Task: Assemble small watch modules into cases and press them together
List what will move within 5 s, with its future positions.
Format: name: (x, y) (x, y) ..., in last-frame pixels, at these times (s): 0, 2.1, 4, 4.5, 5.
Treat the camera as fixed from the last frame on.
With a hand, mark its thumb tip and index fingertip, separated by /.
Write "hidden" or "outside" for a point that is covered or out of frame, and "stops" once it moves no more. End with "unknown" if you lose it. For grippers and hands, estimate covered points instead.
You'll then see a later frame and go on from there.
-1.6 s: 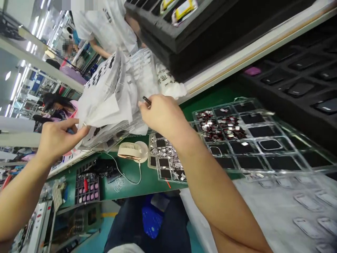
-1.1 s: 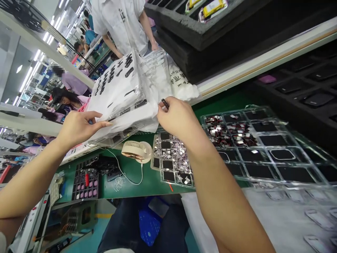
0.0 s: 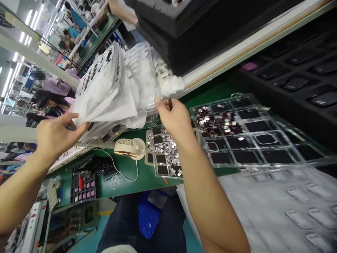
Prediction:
stack of clear trays with white foam sheets: (104, 91) (105, 99) (112, 96) (116, 111) (111, 112)
black tweezers: (170, 105) hidden hidden (129, 140) (127, 137)
left hand: (85, 121)/(77, 115) (92, 125)/(76, 127) (127, 140)/(129, 128) (133, 142)/(131, 129) (140, 143)/(139, 134)

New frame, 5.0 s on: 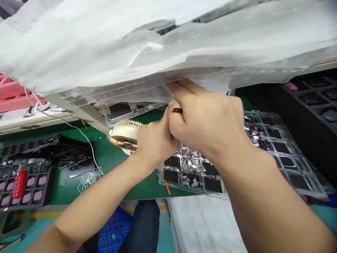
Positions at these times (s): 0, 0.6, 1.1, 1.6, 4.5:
stack of clear trays with white foam sheets: (158, 46) (154, 49) (150, 52) (166, 44) (180, 42)
black tweezers: (177, 110) (166, 105) (187, 120) (277, 119) (246, 78)
left hand: (172, 131)/(170, 116) (171, 133)/(172, 135) (174, 128)/(173, 118) (172, 124)/(177, 101) (123, 120)/(121, 112)
right hand: (173, 106)/(159, 89) (166, 105)/(160, 96) (170, 107)/(168, 87) (211, 111)/(215, 98) (246, 93)/(243, 74)

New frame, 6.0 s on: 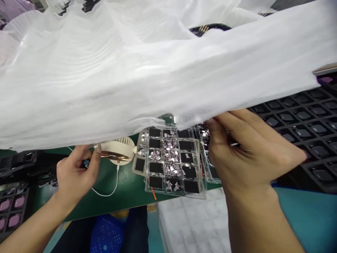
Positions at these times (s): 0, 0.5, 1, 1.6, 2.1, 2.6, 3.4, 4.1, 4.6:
stack of clear trays with white foam sheets: (158, 74) (116, 22) (110, 18) stops
black tweezers: hidden hidden (153, 138) (131, 126) (127, 119) (132, 122) (139, 131) hidden hidden
blue watch case with yellow battery: hidden hidden (99, 171) (87, 152) (81, 147) (96, 141) (100, 143) hidden hidden
left hand: (98, 149)/(96, 141) (125, 149)/(128, 136) (122, 144)/(111, 142) (113, 137)/(92, 137) (105, 138)/(83, 134) (101, 108)/(110, 116) (96, 105)/(111, 112) unknown
right hand: (211, 118)/(208, 107) (211, 134)/(206, 117) (143, 129)/(145, 123) (121, 127)/(133, 119) (120, 121)/(132, 130) (123, 121)/(136, 121) (126, 129)/(135, 126) unknown

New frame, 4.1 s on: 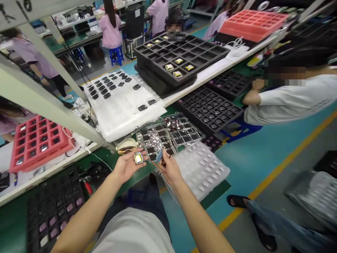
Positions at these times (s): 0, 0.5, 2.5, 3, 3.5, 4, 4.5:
black tweezers: (164, 162) (144, 170) hidden (139, 204) (136, 219) (132, 219) (126, 207)
blue watch case with yellow battery: (138, 158) (120, 168) (123, 215) (128, 222) (125, 224) (122, 220) (116, 212)
light blue watch cover: (160, 156) (142, 165) (139, 166) stops
left hand: (135, 151)/(141, 149) (116, 166)/(123, 157) (123, 213)/(124, 208) (126, 222)/(128, 214) (122, 224)/(124, 216) (118, 221)/(120, 213) (112, 212)/(114, 205)
right hand: (163, 150)/(160, 160) (140, 160)/(138, 165) unknown

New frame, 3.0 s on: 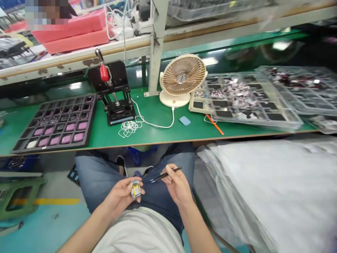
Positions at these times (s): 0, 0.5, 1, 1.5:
black tweezers: (166, 174) (160, 188) (154, 181) (147, 155)
blue watch case with yellow battery: (136, 190) (134, 184) (131, 172) (125, 155)
left hand: (133, 186)/(139, 179) (128, 180)/(136, 171) (124, 169)/(131, 160) (118, 151)/(126, 146)
right hand: (167, 166)/(164, 171) (155, 188)/(155, 184) (143, 176)/(138, 174) (138, 156)/(136, 150)

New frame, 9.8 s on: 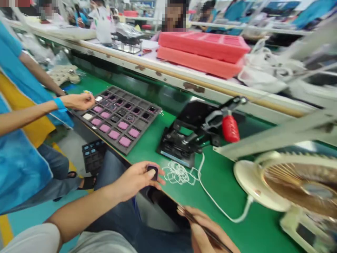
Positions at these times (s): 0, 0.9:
black tweezers: (205, 229) (189, 225)
blue watch case with yellow battery: (152, 173) (162, 189)
left hand: (158, 170)/(159, 168) (169, 189)/(171, 184)
right hand: (190, 224)/(194, 221) (168, 202)/(169, 199)

